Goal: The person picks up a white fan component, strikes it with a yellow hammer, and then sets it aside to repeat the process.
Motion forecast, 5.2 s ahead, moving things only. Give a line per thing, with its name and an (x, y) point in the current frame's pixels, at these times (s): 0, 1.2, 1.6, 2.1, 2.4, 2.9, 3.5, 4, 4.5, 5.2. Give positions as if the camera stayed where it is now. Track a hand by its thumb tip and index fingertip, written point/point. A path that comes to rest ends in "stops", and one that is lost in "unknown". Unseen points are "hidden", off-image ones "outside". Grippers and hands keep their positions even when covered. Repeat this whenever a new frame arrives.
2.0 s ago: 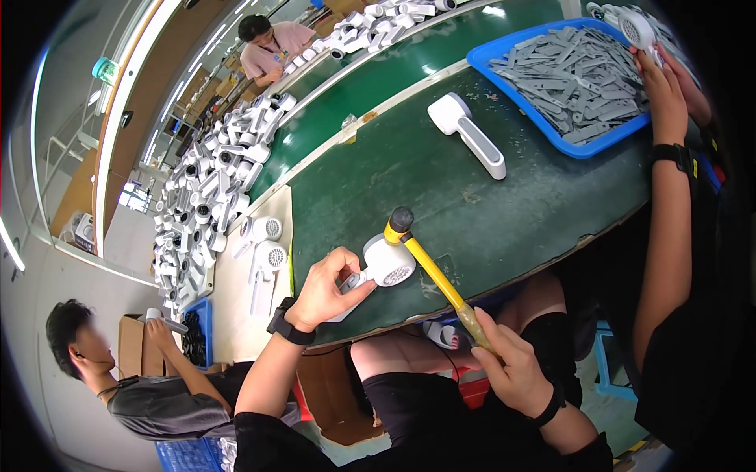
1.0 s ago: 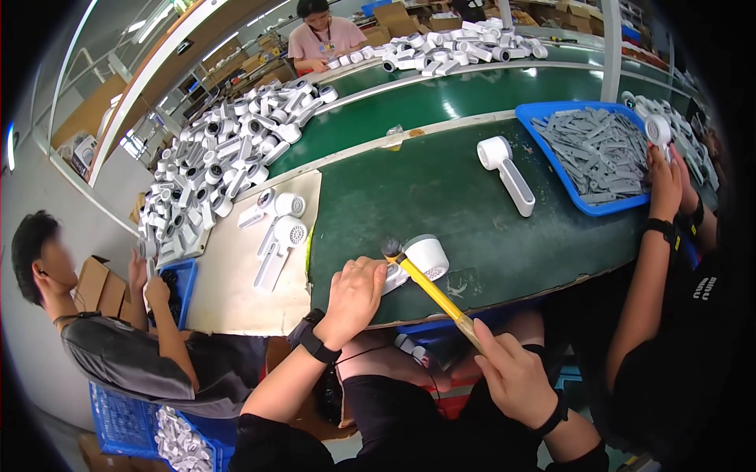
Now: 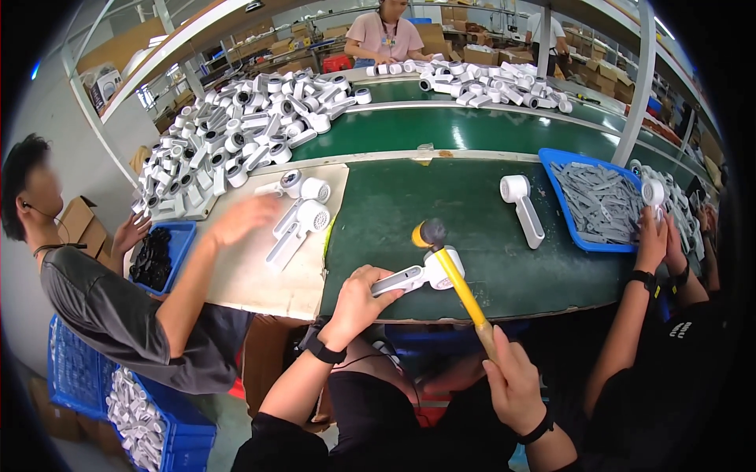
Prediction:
yellow hammer: (458, 283) (420, 302) (427, 310) (444, 295) (444, 292) (460, 311) (523, 314) (520, 314) (475, 288) (472, 285)
white handheld fan body: (421, 275) (415, 277) (414, 274) (411, 270) (407, 265) (301, 227) (265, 225) stops
white handheld fan body: (522, 208) (522, 208) (522, 208) (522, 208) (522, 208) (522, 208) (522, 208) (478, 239) (453, 262) (455, 262)
left hand: (397, 293)/(389, 279) (399, 295)/(364, 251) (400, 292)/(368, 254) (395, 290)/(389, 273) (393, 289)/(386, 270) (287, 252)/(275, 243) (512, 243)/(498, 213) (455, 261)/(450, 243) (429, 280)/(420, 266) (433, 280)/(425, 267)
right hand: (485, 367)/(488, 329) (462, 374)/(460, 339) (464, 381)/(466, 348) (469, 367)/(475, 334) (470, 367)/(473, 334) (478, 380)/(489, 348) (518, 383)/(537, 355) (521, 383)/(535, 353) (505, 358)/(509, 322) (504, 353)/(505, 317)

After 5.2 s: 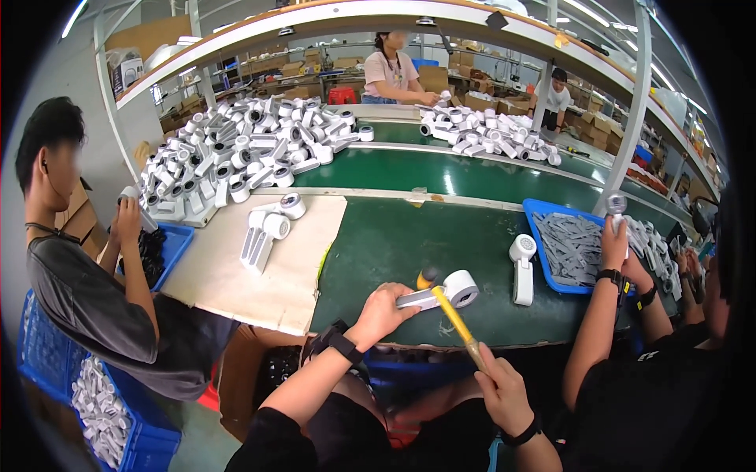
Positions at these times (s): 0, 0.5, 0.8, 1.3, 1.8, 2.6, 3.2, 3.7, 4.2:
yellow hammer: (452, 315) (428, 319) (427, 321) (429, 324) (466, 315) (474, 308) (476, 311) (466, 310) (427, 336)
left hand: (415, 310)/(409, 298) (404, 313)/(399, 301) (402, 314)/(395, 301) (405, 314)/(397, 300) (403, 316)/(398, 301) (411, 311)/(404, 296) (431, 302)/(425, 292) (427, 309)/(418, 288) (401, 312)/(395, 299)
right hand: (478, 377)/(481, 345) (468, 375)/(468, 342) (464, 380)/(461, 351) (462, 383)/(460, 352) (483, 379)/(489, 349) (491, 372)/(498, 339) (497, 372)/(501, 341) (488, 375)/(493, 342) (459, 388)/(461, 358)

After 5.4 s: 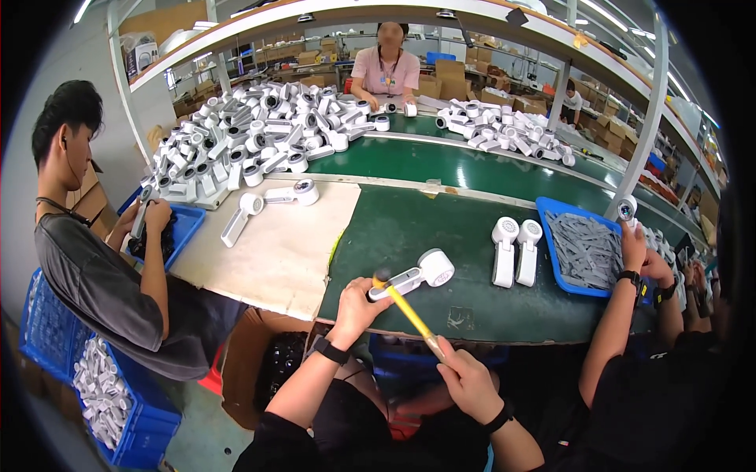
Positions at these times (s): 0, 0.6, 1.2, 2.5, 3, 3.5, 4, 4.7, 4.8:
yellow hammer: (410, 313) (444, 298) (469, 324) (529, 333) (514, 327) (483, 336) (523, 254) (474, 326) (471, 330)
white handheld fan body: (416, 276) (414, 282) (371, 263) (290, 239) stops
white handheld fan body: (504, 250) (504, 250) (504, 250) (499, 256) (468, 278) (464, 282) (458, 285) stops
left hand: (391, 301)/(383, 286) (389, 303)/(381, 288) (345, 275)/(353, 254) (468, 283)/(476, 264) (434, 293)/(428, 281) (423, 298)/(418, 286) (423, 294)/(415, 285) (422, 304)/(417, 293) (424, 304)/(418, 293)
right hand: (442, 371)/(441, 341) (465, 359)/(470, 329) (473, 387)/(487, 358) (509, 382)/(525, 363) (505, 378)/(526, 354) (484, 390)/(497, 362) (522, 327)/(541, 286) (482, 387)/(495, 356) (483, 387)/(492, 359)

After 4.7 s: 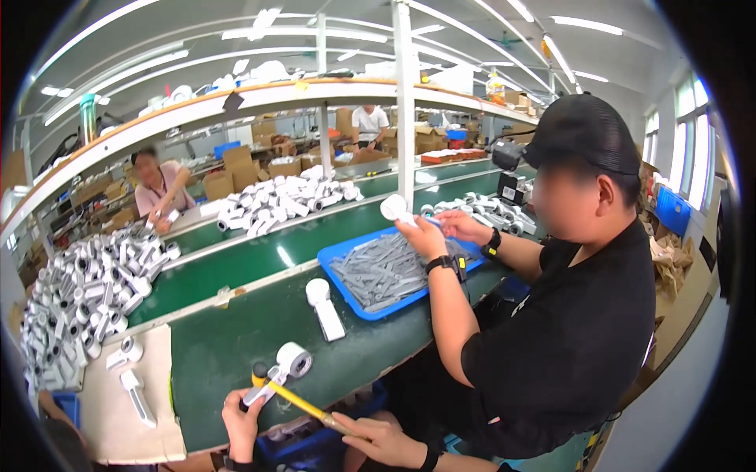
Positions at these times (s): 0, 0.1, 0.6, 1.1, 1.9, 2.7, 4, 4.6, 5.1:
yellow hammer: (298, 401) (299, 405) (299, 387) (307, 376) (299, 391) (300, 395) (285, 380) (266, 419) (286, 386)
white handheld fan body: (279, 374) (273, 375) (266, 380) (266, 381) (265, 385) (269, 380) (244, 390) stops
left hand: (260, 402)/(251, 395) (261, 401)/(250, 395) (270, 398)/(259, 393) (275, 398)/(265, 393) (277, 397)/(266, 392) (276, 398)/(266, 392) (254, 408)/(243, 402) stops
right hand: (346, 442)/(335, 414) (348, 441)/(336, 416) (357, 425)/(342, 399) (358, 423)/(339, 397) (357, 425)/(335, 402) (355, 429)/(335, 407) (338, 423)/(320, 397) (328, 442)/(305, 421) (337, 417)/(320, 394)

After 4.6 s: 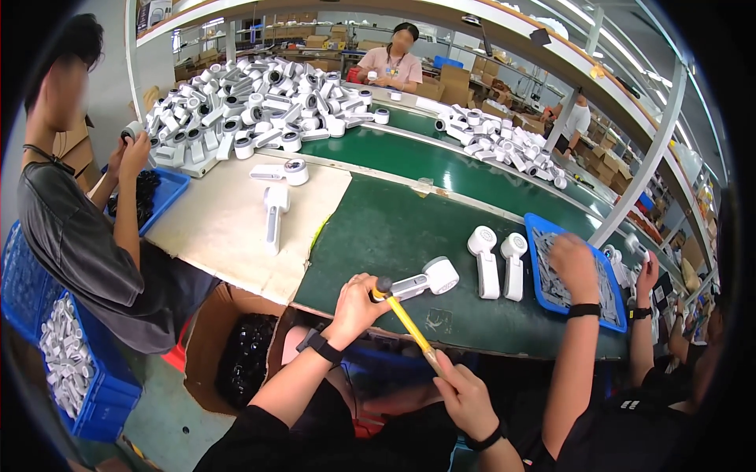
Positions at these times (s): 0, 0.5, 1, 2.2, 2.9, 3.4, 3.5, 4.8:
yellow hammer: (409, 324) (449, 308) (457, 319) (487, 368) (497, 348) (515, 327) (493, 332) (466, 335)
white handheld fan body: (422, 282) (419, 282) (395, 271) (304, 216) stops
white handheld fan body: (486, 261) (486, 261) (486, 261) (489, 263) (486, 302) stops
left hand: (394, 302)/(386, 291) (392, 300)/(387, 288) (368, 289)/(356, 279) (463, 293)/(473, 276) (452, 314)/(451, 300) (450, 314)/(449, 300) (450, 314)/(449, 299) (437, 319)/(428, 308)
right hand: (442, 382)/(445, 351) (464, 366)/(473, 337) (462, 379)/(476, 351) (474, 412)/(495, 392) (492, 405)/(510, 380) (510, 390)/(529, 364) (501, 390)/(516, 362) (486, 396)/(493, 367)

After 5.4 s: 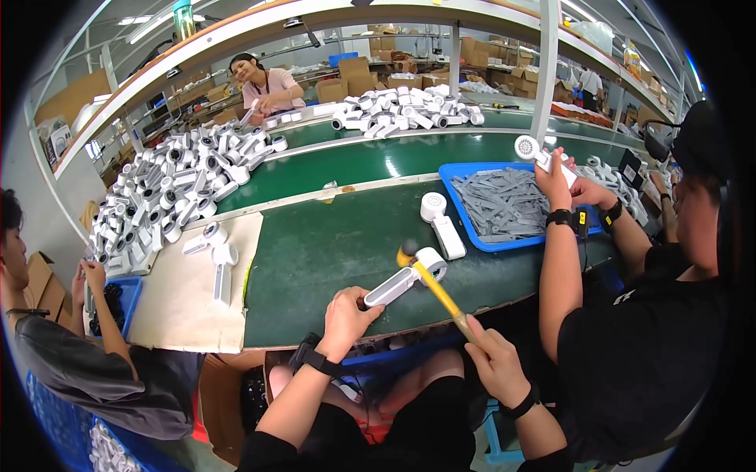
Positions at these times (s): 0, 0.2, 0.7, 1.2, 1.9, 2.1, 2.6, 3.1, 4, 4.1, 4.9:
yellow hammer: (438, 290) (437, 291) (441, 302) (395, 315) (384, 327) (406, 307) (428, 304) (465, 325) (474, 328) (456, 326) (422, 300)
white handheld fan body: (442, 224) (442, 224) (442, 224) (442, 224) (442, 224) (442, 224) (442, 224) (442, 224) (417, 267) (406, 275) (397, 278)
white handheld fan body: (409, 277) (406, 278) (374, 283) (376, 288) (376, 284) (375, 284) (348, 275) (233, 273) stops
left hand: (379, 309)/(368, 298) (378, 309)/(365, 300) (348, 299)/(346, 293) (359, 311)/(351, 301) (357, 315)/(347, 302) (358, 315)/(345, 305) (334, 294)/(333, 273) (293, 274)/(292, 246) (400, 296)/(400, 270) (386, 298)/(383, 285) (380, 299)/(370, 292)
right hand: (469, 349)/(469, 316) (471, 343)/(470, 311) (469, 365)/(473, 333) (440, 368)/(434, 336) (430, 374)/(422, 344) (442, 358)/(440, 327) (454, 362)/(458, 330) (473, 381)/(482, 354) (478, 388)/(487, 358) (470, 384)/(477, 353) (459, 356)/(455, 324)

